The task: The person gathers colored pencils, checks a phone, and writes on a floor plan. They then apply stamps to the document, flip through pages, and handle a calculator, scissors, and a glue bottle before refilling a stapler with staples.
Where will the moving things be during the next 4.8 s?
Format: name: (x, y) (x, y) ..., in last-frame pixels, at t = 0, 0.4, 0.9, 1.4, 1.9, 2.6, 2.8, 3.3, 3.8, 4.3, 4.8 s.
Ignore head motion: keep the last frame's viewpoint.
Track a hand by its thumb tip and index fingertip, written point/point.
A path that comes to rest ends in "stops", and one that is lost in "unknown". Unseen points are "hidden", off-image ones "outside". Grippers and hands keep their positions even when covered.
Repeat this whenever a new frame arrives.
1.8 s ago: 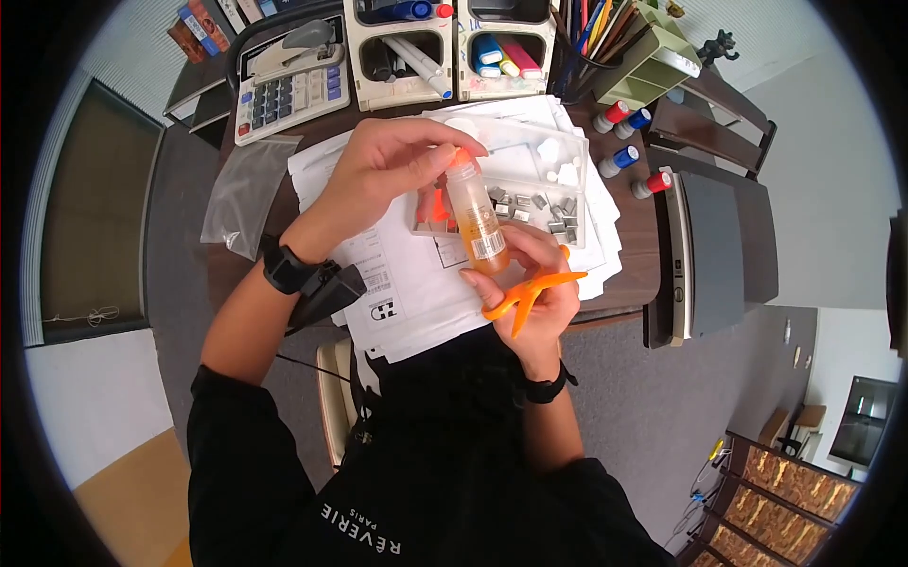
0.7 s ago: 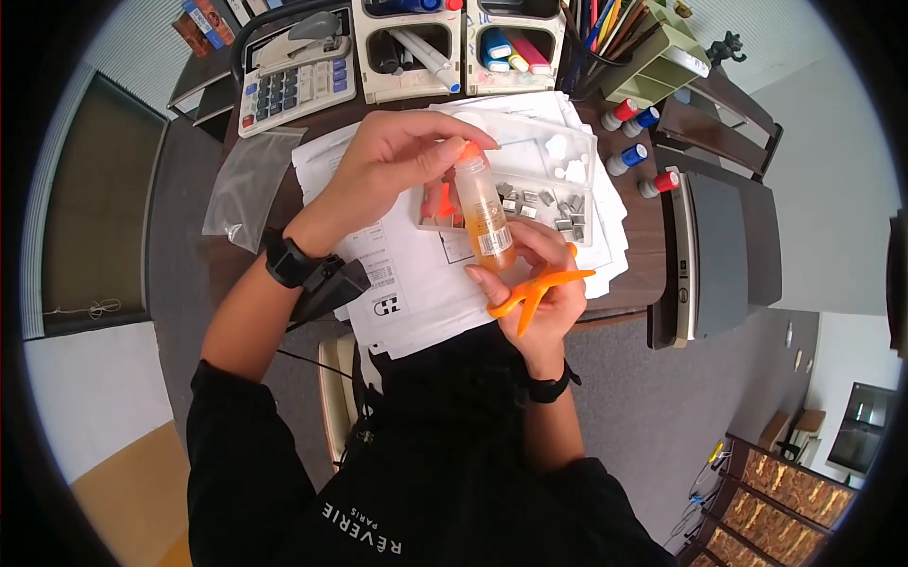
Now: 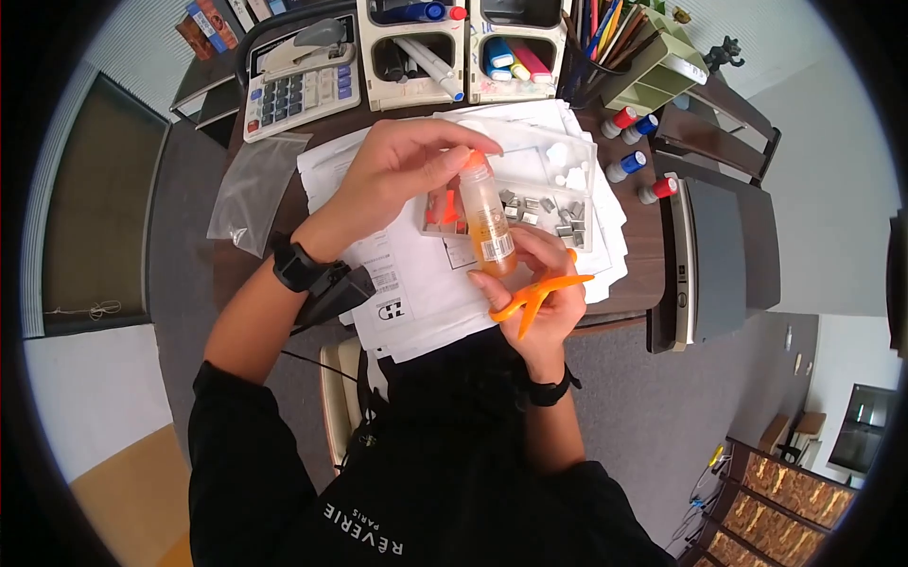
clear glue bottle with amber liquid: (487, 217) (489, 217) (490, 216) (489, 215) (486, 215) (487, 216) (490, 215) (499, 229) (523, 221) (593, 221) (541, 237)
orange bottle cap: (448, 208) (448, 208) (448, 208) (448, 208) (448, 208) (448, 208) (448, 208) (448, 208) (448, 208) (449, 205) (488, 191)
orange scissors: (537, 293) (538, 293) (540, 293) (541, 291) (537, 290) (540, 291) (540, 292) (579, 296) (601, 294) (644, 299) (609, 310)
left hand: (463, 153)/(488, 151) (460, 153)/(478, 151) (457, 157)/(480, 151) (457, 163)/(481, 136) (459, 159)/(472, 127) (460, 163)/(477, 130) (464, 161)/(480, 132) (466, 179)/(475, 173) (474, 179)/(484, 176) (437, 225)/(467, 204) (475, 205)/(506, 181)

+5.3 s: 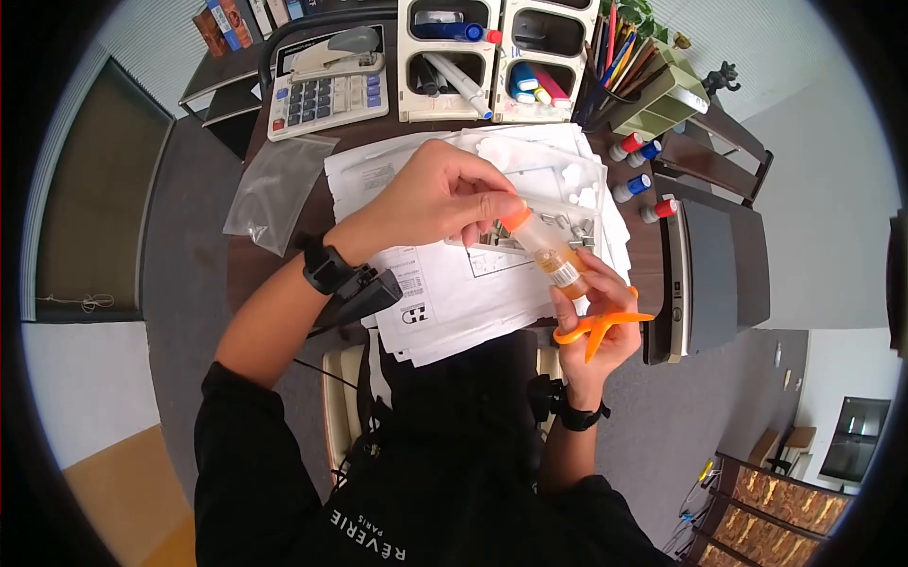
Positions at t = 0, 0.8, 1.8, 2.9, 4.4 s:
clear glue bottle with amber liquid: (550, 254) (545, 258) (513, 271) (583, 250) (649, 114)
orange bottle cap: (512, 214) (509, 221) (493, 224) (549, 226) (642, 118)
orange scissors: (599, 325) (600, 322) (584, 336) (646, 313) (629, 302)
left hand: (508, 211)/(517, 207) (509, 219)/(514, 211) (522, 230)/(523, 220) (479, 144)/(495, 156) (687, 154)/(715, 148)
right hand: (552, 293)/(588, 273) (555, 293)/(586, 271) (534, 307)/(571, 285) (607, 279)/(635, 265) (616, 284)/(628, 282)

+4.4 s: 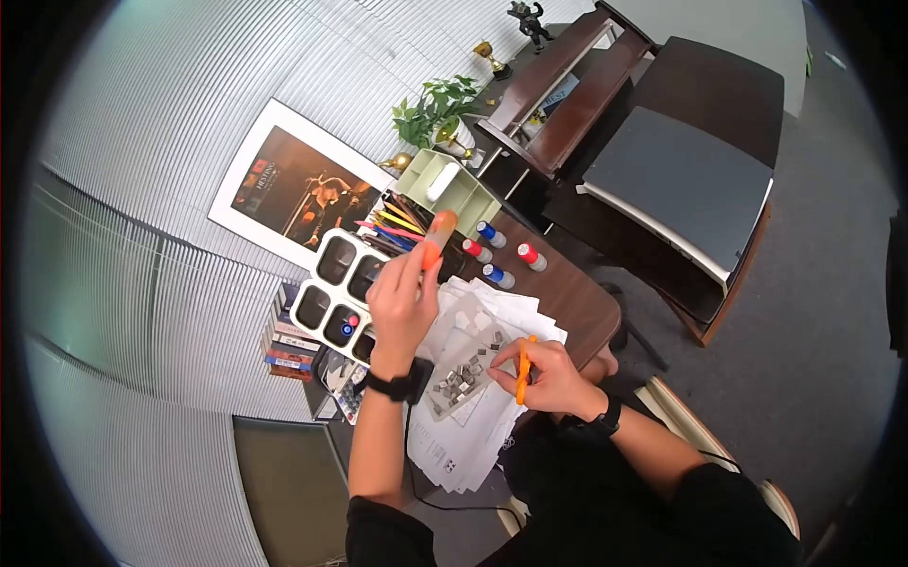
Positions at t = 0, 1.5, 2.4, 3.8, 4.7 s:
clear glue bottle with amber liquid: (438, 235) (457, 196) stops
orange bottle cap: (428, 255) (459, 193) stops
orange scissors: (524, 371) (520, 369) (511, 365) (517, 365) (515, 351)
left hand: (432, 265)/(423, 244) (454, 413)/(433, 352) (399, 374)/(390, 363) (400, 386)/(403, 381) (443, 417)/(434, 380)
right hand: (494, 377)/(499, 368) (489, 375)/(492, 364) (488, 369)/(491, 359) (488, 365)/(496, 355) (495, 358)/(495, 345)

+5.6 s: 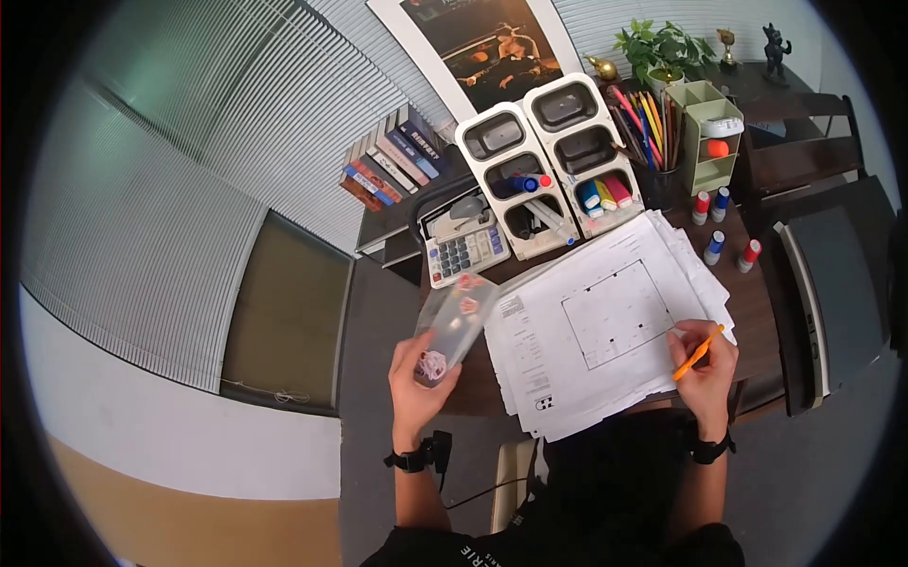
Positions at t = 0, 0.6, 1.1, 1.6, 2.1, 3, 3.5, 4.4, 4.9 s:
clear plastic staple case with stickers: (454, 329) (443, 327) (405, 321) (443, 339) (447, 326) (453, 353) (452, 352) (423, 349) (456, 343)
left hand: (455, 368)/(436, 332) (465, 364)/(434, 333) (425, 348)/(397, 334) (455, 370)/(429, 349) (459, 362)/(427, 327) (465, 380)/(443, 336) (471, 357)/(451, 320) (435, 345)/(413, 317) (469, 347)/(456, 308)

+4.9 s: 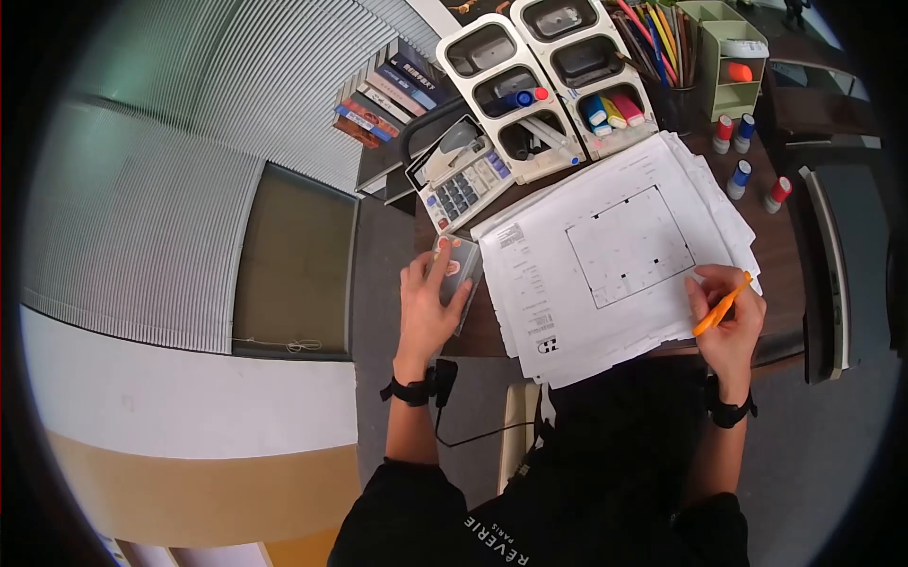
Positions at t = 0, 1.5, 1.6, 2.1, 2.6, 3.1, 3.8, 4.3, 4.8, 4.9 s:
orange scissors: (722, 306) (721, 304) (721, 303) (716, 298) (694, 276) (670, 209) (657, 221) stops
clear plastic staple case with stickers: (453, 279) (436, 269) (434, 268) (431, 279) stops
gray and beige stapler: (453, 150) (453, 150) (453, 150) (453, 150) (453, 150) (453, 150) (457, 146) (448, 152) (482, 197) (548, 200)
left hand: (465, 283)/(448, 241) (457, 288)/(428, 248) (455, 287)/(429, 249) (660, 313)/(687, 252) (670, 291)/(691, 255) (636, 207)/(645, 199) (448, 154)/(430, 125) (449, 163)/(442, 142) (480, 207)/(467, 177) (542, 214)/(529, 182)
right hand: (689, 284)/(702, 274) (687, 285)/(700, 274) (688, 285)/(701, 274) (684, 287)/(695, 273) (683, 292)/(675, 253) (674, 248)/(656, 197) (664, 90)/(640, 83) (640, 137)/(627, 129) (619, 164)/(613, 154) (608, 193)/(595, 160)

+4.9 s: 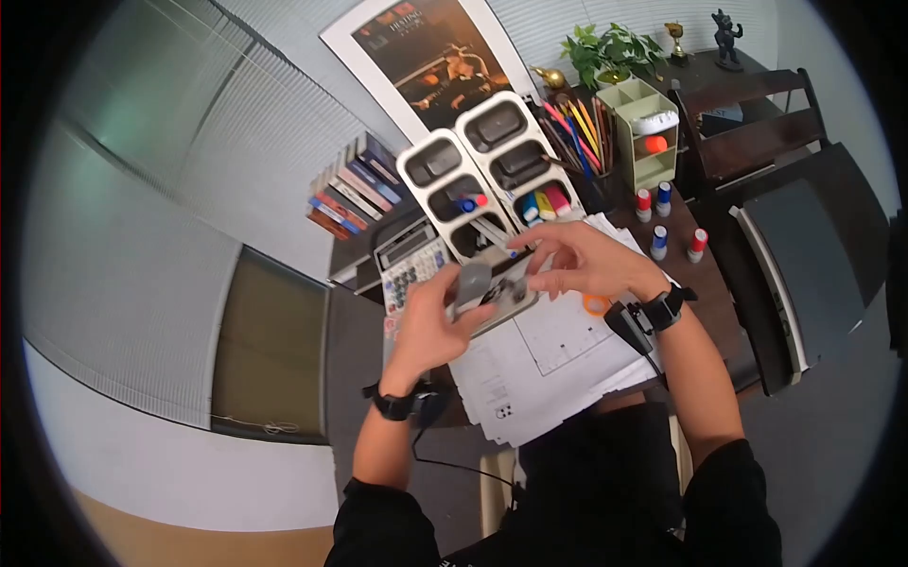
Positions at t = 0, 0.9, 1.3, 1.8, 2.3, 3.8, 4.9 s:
gray and beige stapler: (494, 288) (526, 278) (498, 287) (502, 305) (496, 309) (486, 273) (476, 272)
left hand: (483, 302)/(471, 277) (514, 283)/(502, 252) (461, 269)/(462, 246) (454, 267)/(464, 248) (444, 269)/(451, 244) (418, 276)/(425, 238) (388, 264)/(413, 239)
right hand: (531, 281)/(523, 254) (524, 273)/(529, 252) (514, 309)/(516, 270) (515, 299)/(532, 302) (524, 346)/(490, 284) (510, 320)/(505, 283) (519, 317)/(488, 260)

